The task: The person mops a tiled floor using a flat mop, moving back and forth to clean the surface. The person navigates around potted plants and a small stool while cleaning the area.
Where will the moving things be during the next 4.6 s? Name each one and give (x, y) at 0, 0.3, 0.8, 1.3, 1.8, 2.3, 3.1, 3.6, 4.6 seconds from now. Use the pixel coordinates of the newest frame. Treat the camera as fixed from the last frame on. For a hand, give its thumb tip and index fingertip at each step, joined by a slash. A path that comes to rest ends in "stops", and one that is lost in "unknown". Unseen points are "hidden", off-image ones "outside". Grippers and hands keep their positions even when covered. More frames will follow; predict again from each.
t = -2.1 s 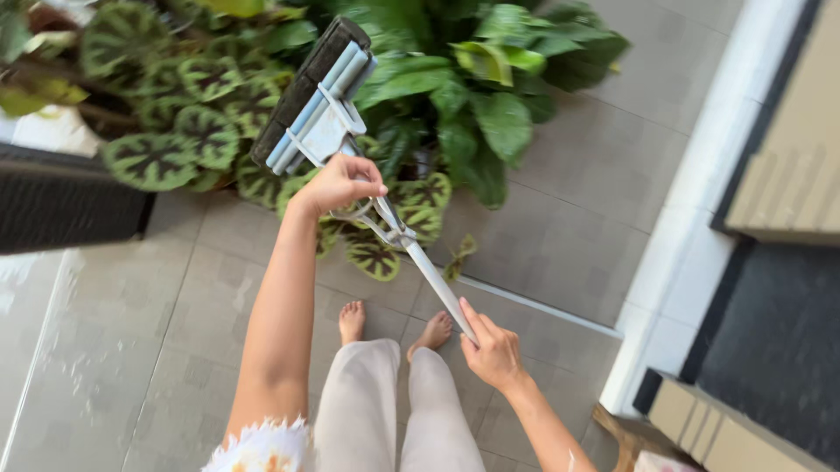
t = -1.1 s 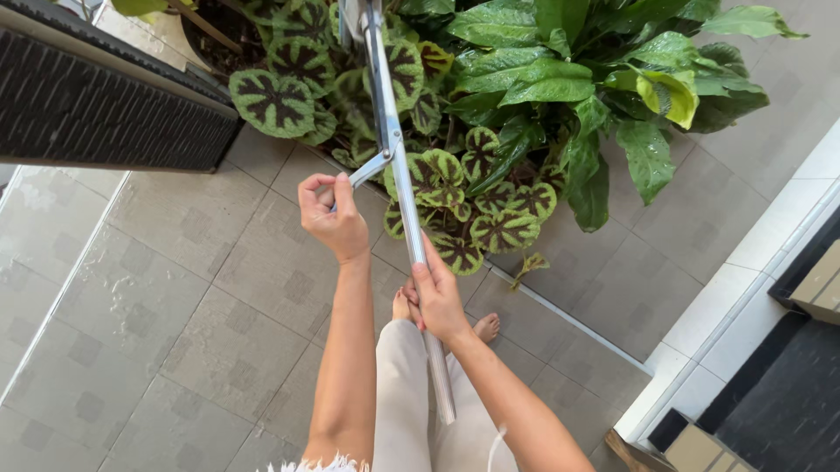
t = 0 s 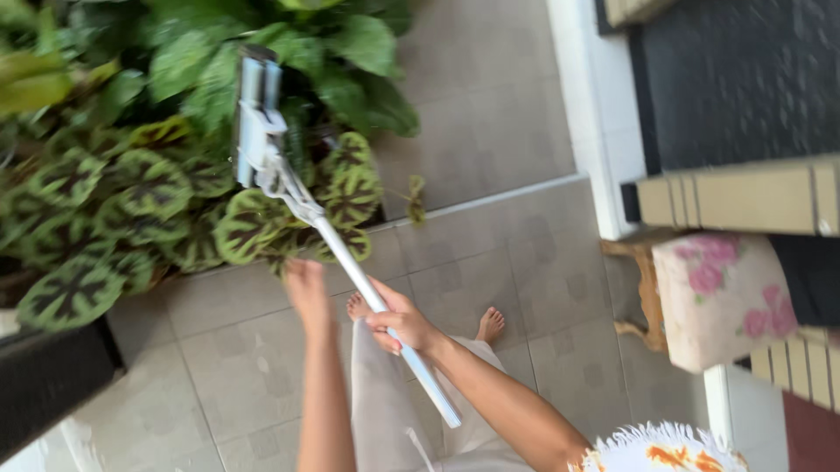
sponge mop with blue head and silver handle: (312, 214) (441, 207) (523, 230) (530, 225) (527, 221) (536, 193) (538, 240) (539, 336) (502, 184)
left hand: (314, 266)/(298, 262) (435, 282)/(431, 276) (487, 319)/(478, 309) (512, 318)/(503, 310) (522, 348)/(516, 342) (544, 350)/(535, 344) (530, 364)/(521, 357) (520, 388)/(512, 380) (517, 384)/(512, 376)
right hand: (370, 323)/(356, 276) (461, 307)/(455, 281) (531, 273)/(536, 279) (548, 320)/(551, 308) (546, 293)/(543, 286) (563, 264)/(562, 244) (573, 315)/(573, 291) (596, 431)/(593, 398) (534, 251)/(535, 230)

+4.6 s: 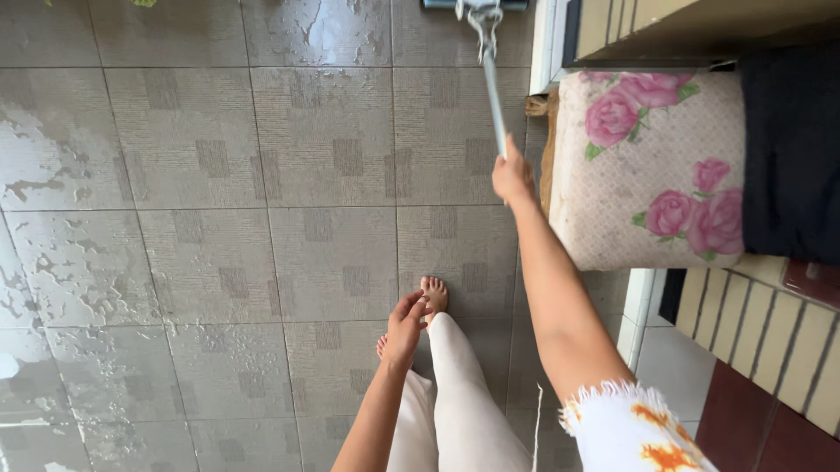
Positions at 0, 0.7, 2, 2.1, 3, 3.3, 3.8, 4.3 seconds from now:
sponge mop with blue head and silver handle: (488, 55) (428, 55) (426, 92) (418, 74) (416, 231) (392, 295) (366, 160) (362, 73)
left hand: (422, 301)/(424, 292) (416, 302)/(418, 293) (399, 294)/(404, 283) (393, 297)/(397, 285) (346, 323)/(352, 310) (319, 333)/(329, 319) (315, 333)/(325, 319) (306, 329)/(316, 315)
right hand: (500, 159)/(513, 134) (448, 166)/(459, 135) (456, 173)/(454, 157) (445, 149)/(447, 131) (440, 321)/(448, 286) (415, 365)/(421, 331) (399, 241)/(412, 209) (400, 179)/(401, 138)

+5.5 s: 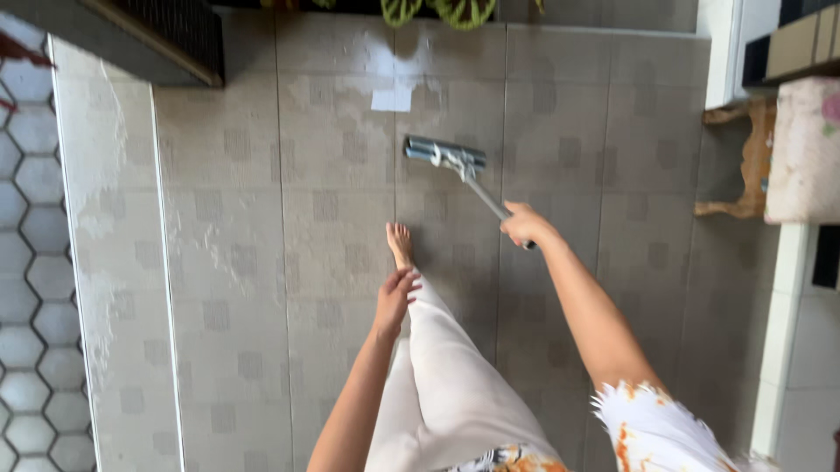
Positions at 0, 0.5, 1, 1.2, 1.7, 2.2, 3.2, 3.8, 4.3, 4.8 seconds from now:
sponge mop with blue head and silver handle: (469, 177) (460, 56) (466, 181) (465, 245) (467, 247) (429, 72) (440, 255) (425, 185) (395, 54) (405, 133)
left hand: (408, 277)/(411, 269) (410, 266)/(412, 263) (404, 275)/(406, 272) (390, 282)/(393, 276) (382, 279)/(386, 270) (387, 247)/(391, 243) (367, 276)/(373, 269) (359, 281)/(365, 275) (356, 266)/(362, 261) (346, 272)/(353, 266)
right hand: (504, 229)/(505, 204) (476, 132)/(481, 108) (499, 259)/(493, 225) (499, 329)/(492, 289) (507, 286)/(502, 254) (455, 143)/(454, 116) (471, 324)/(467, 288) (468, 234)/(466, 209) (418, 135)/(419, 105) (426, 216)/(427, 185)

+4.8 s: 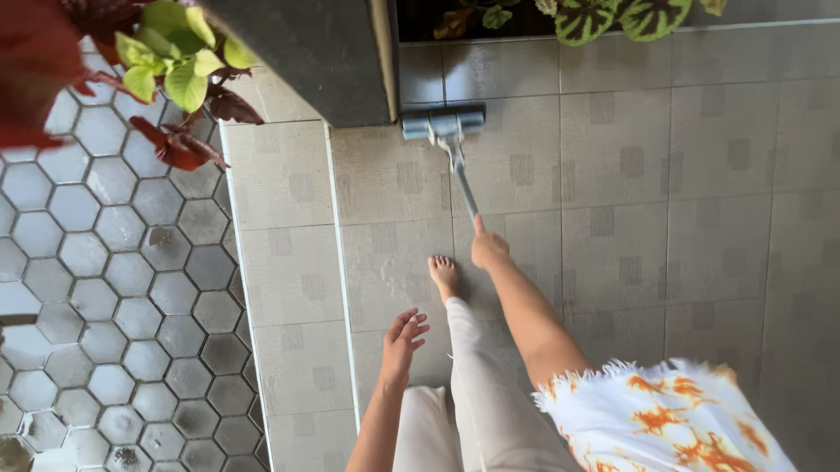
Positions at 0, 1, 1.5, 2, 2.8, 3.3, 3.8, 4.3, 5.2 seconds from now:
sponge mop with blue head and silver handle: (458, 164) (420, 237) (390, 154) (403, 189) (460, 335) (484, 193) (487, 159) (489, 287) (481, 163)
left hand: (413, 321)/(417, 311) (388, 352)/(393, 339) (373, 366)/(379, 355) (371, 364)/(377, 352) (403, 372)/(409, 359) (417, 348)/(422, 337) (442, 357)/(445, 348) (442, 367)/(446, 356) (470, 340)/(472, 329)
right hand: (482, 249)/(482, 215) (463, 284)/(463, 275) (412, 227)/(418, 199) (438, 264)/(434, 230) (493, 384)/(494, 346) (515, 251)/(510, 239) (509, 239)/(509, 207) (532, 364)/(523, 328) (517, 223)/(515, 194)

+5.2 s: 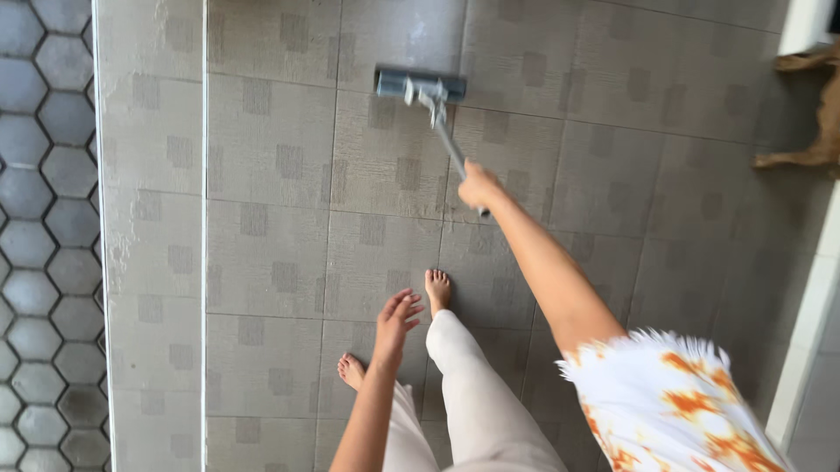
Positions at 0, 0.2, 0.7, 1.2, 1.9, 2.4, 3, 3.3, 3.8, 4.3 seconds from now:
sponge mop with blue head and silver handle: (440, 122) (437, 76) (446, 152) (456, 284) (458, 129) (464, 26) (454, 71) (461, 121) (484, 245) (459, 292)
left hand: (405, 298)/(410, 290) (417, 300)/(422, 292) (407, 306)/(412, 298) (392, 320)/(398, 311) (415, 274)/(420, 265) (470, 236)/(473, 230) (447, 281)/(452, 274) (433, 289)/(439, 284) (431, 302)/(436, 296) (423, 327)/(426, 319)
right hand: (469, 188)/(471, 160) (458, 150)/(465, 124) (477, 227)/(474, 195) (490, 353)/(485, 318) (497, 191)/(496, 174) (479, 105)/(489, 81) (459, 159)/(472, 134) (497, 200)/(500, 172) (523, 332)/(526, 298) (481, 353)/(484, 353)

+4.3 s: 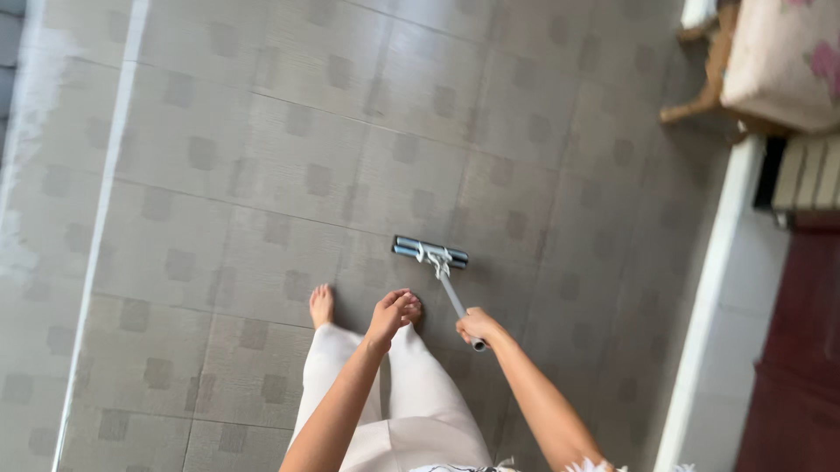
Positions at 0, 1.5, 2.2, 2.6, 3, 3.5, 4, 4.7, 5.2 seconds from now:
sponge mop with blue head and silver handle: (442, 273) outside outside outside outside (151, 378) (407, 375) (544, 432) (579, 388)
left hand: (407, 296)/(410, 293) outside outside outside outside (197, 395)/(169, 387) (374, 373)/(365, 345) (490, 394)/(488, 369) (551, 356)/(548, 337)
right hand: (454, 329)/(457, 331) outside outside outside outside (213, 444)/(217, 417) (403, 417)/(403, 419) (554, 464)/(553, 471) (599, 418)/(596, 427)

